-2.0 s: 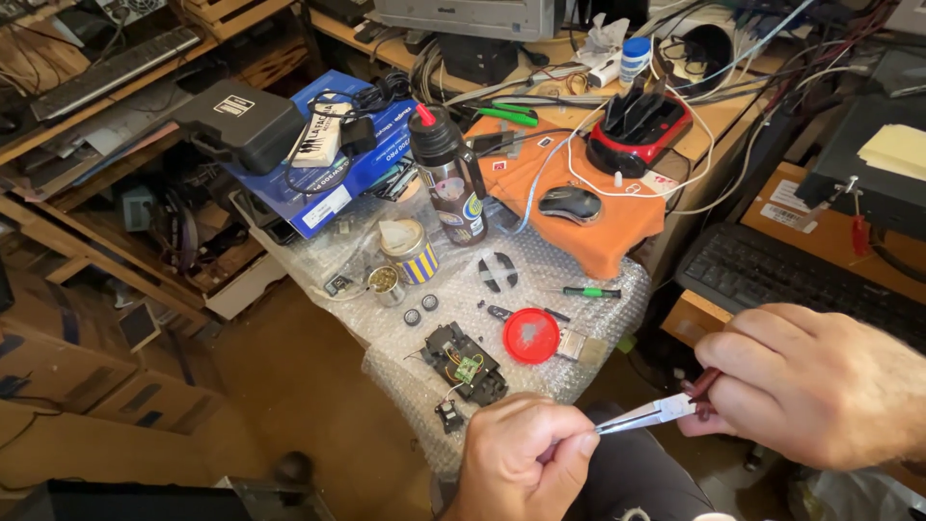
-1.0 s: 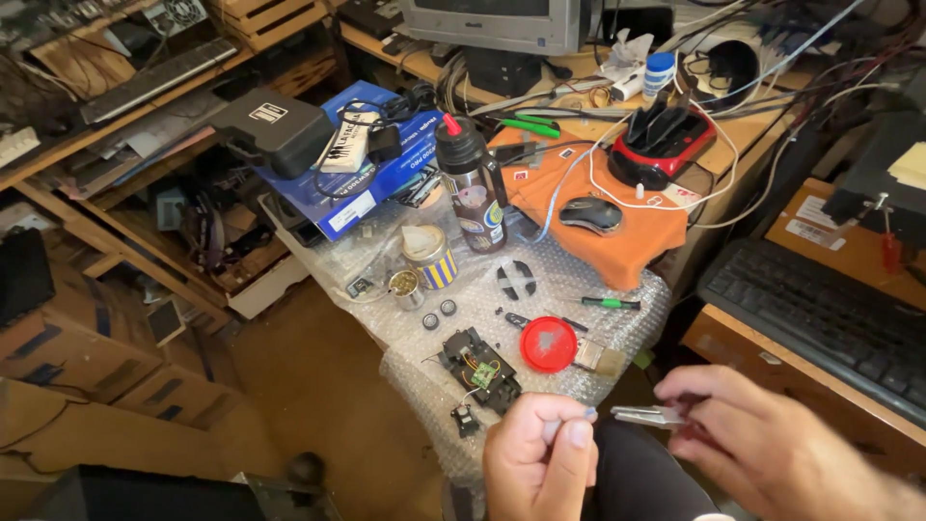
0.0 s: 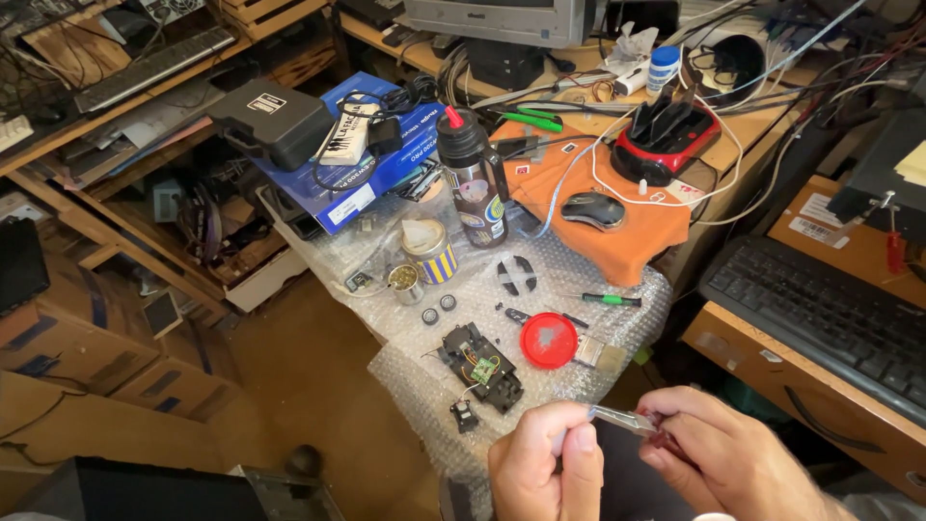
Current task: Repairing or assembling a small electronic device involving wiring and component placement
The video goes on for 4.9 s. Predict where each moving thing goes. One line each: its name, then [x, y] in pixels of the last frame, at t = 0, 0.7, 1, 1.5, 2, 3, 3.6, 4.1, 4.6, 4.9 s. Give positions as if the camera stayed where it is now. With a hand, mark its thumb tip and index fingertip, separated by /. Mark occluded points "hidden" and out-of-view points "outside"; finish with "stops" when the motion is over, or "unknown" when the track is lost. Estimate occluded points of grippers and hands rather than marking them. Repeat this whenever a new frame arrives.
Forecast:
red-handled needle-nose pliers: [647, 426] [651, 424] [647, 420] [644, 426] [638, 414] [560, 339] [566, 344] [576, 350] [646, 374] [665, 399]
left hand: [584, 428]/[593, 417] [583, 425]/[594, 416] [580, 425]/[594, 418] [602, 425]/[611, 418] [599, 419]/[607, 408] [528, 356]/[540, 347] [536, 363]/[547, 355] [555, 384]/[555, 365] [576, 415]/[581, 395] [590, 422]/[597, 413]
right hand: [650, 453]/[661, 448] [650, 452]/[663, 437] [637, 438]/[653, 432] [627, 437]/[632, 437] [627, 425]/[651, 414] [537, 353]/[559, 349] [548, 359]/[546, 330] [571, 351]/[568, 319] [631, 383]/[616, 349] [652, 398]/[632, 378]

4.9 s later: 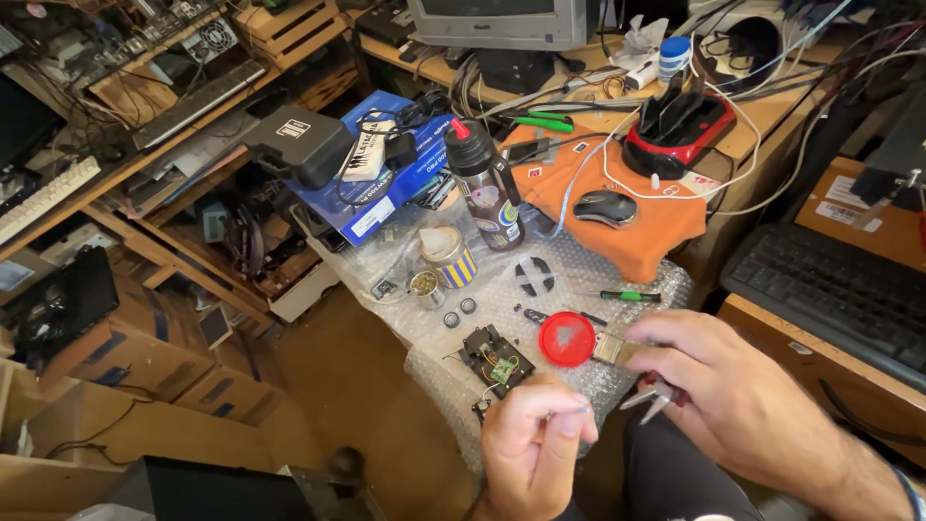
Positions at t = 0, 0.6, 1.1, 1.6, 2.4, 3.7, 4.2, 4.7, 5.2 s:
red-handled needle-nose pliers: [663, 391] [632, 394] [646, 397] [737, 415] [695, 393] [699, 405] [702, 413] [695, 415] [689, 415]
thin metal axle with small gear: [583, 411] [603, 400] hidden hidden hidden [629, 382] [628, 424] [621, 419] [617, 409]
left hand: [572, 411]/[580, 403] [597, 415]/[600, 400] [631, 417]/[634, 400] [717, 410]/[718, 406] [664, 403]/[668, 394] [636, 429]/[638, 439] [613, 419]/[613, 416] [594, 411]/[602, 404] [582, 401]/[590, 400]
right hand: [650, 390]/[629, 371] [635, 392]/[616, 367] [632, 393]/[632, 378] [713, 423]/[727, 437] [690, 392]/[673, 369] [647, 443]/[618, 390] [647, 420]/[656, 428] [644, 421]/[668, 431] [638, 417]/[662, 426]

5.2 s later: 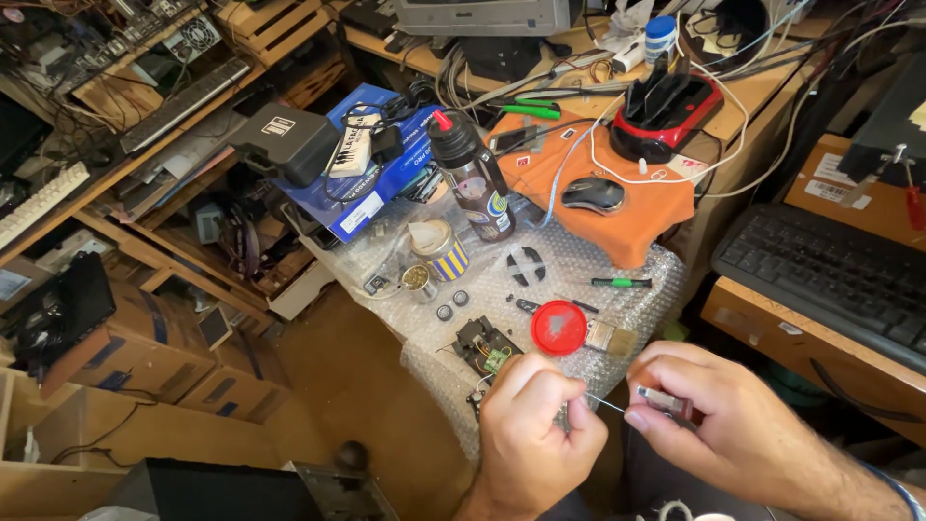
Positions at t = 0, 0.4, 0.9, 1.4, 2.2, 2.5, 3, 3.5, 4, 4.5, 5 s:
red-handled needle-nose pliers: [677, 407] [673, 383] [700, 361] [706, 354] [720, 381] [698, 391] [689, 383] [684, 400] [681, 407] [683, 417] [681, 446]
thin metal axle with small gear: [605, 402] [614, 411] [606, 429] [589, 409] [582, 407] [581, 409] [582, 411] [595, 404] [594, 407] [586, 420] [590, 443]
left hand: [569, 396]/[576, 395] [598, 413]/[603, 406] [596, 423]/[609, 421] [578, 412]/[587, 405] [569, 414]/[577, 395] [567, 414]/[575, 401] [569, 415]/[575, 404] [568, 404]/[569, 405] [554, 406]/[567, 414] [552, 418]/[557, 429] [566, 439]/[572, 443]
right hand: [627, 409]/[651, 418] [645, 407]/[640, 426] [664, 380]/[641, 361] [689, 368]/[714, 335] [717, 407]/[703, 420] [712, 409]/[728, 424] [718, 406]/[707, 420] [714, 429]/[718, 432] [700, 430]/[722, 440] [702, 447]/[714, 432] [706, 439]/[748, 492]

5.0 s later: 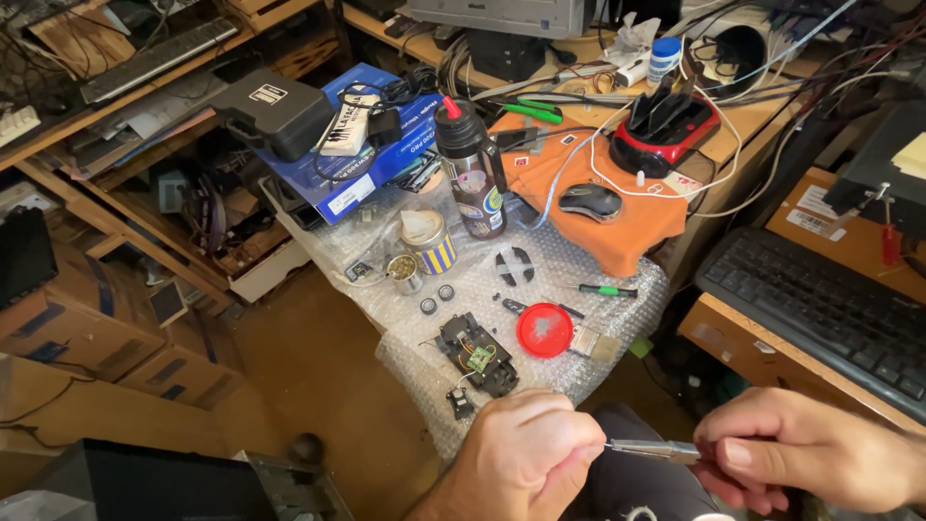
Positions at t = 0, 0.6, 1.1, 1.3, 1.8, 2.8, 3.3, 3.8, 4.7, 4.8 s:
red-handled needle-nose pliers: [692, 453] [698, 442] [690, 453] [679, 428] [677, 428] [670, 435] [660, 418] [655, 429] [655, 447] [655, 447]
thin metal axle with small gear: [608, 444] [602, 432] [596, 434] [586, 420] [580, 428] [577, 426] [573, 414] [589, 419] [598, 434] [598, 434]
left hand: [595, 439]/[598, 444] [568, 433]/[576, 432] [567, 431]/[574, 430] [558, 420]/[560, 427] [549, 432]/[557, 426] [548, 414]/[556, 420] [537, 423]/[553, 414] [577, 430]/[575, 434] [586, 442]/[551, 455] [586, 442]/[551, 455]
right hand: [723, 447]/[753, 501] [726, 447]/[749, 494] [713, 447]/[734, 505] [701, 447]/[659, 457] [683, 454]/[697, 473] [690, 460]/[703, 471] [682, 445]/[640, 448] [673, 471]/[632, 463] [672, 478]/[678, 504] [671, 475]/[678, 506]

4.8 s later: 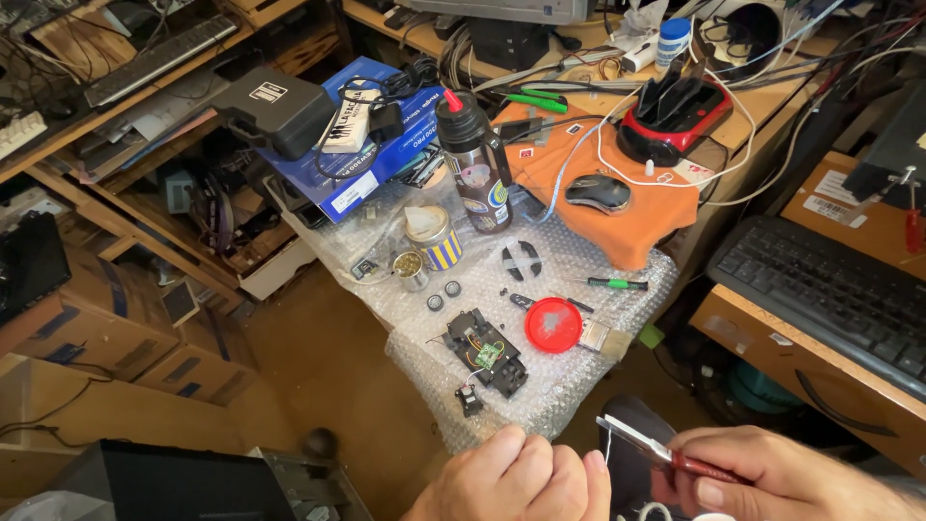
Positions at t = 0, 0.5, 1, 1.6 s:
left hand: [596, 455]/[559, 470] [599, 459]/[564, 473] [599, 457]/[565, 478] [594, 474]/[584, 487]
right hand: [686, 487]/[693, 517] [685, 489]/[688, 516] [684, 485]/[688, 515] [684, 487]/[721, 508]

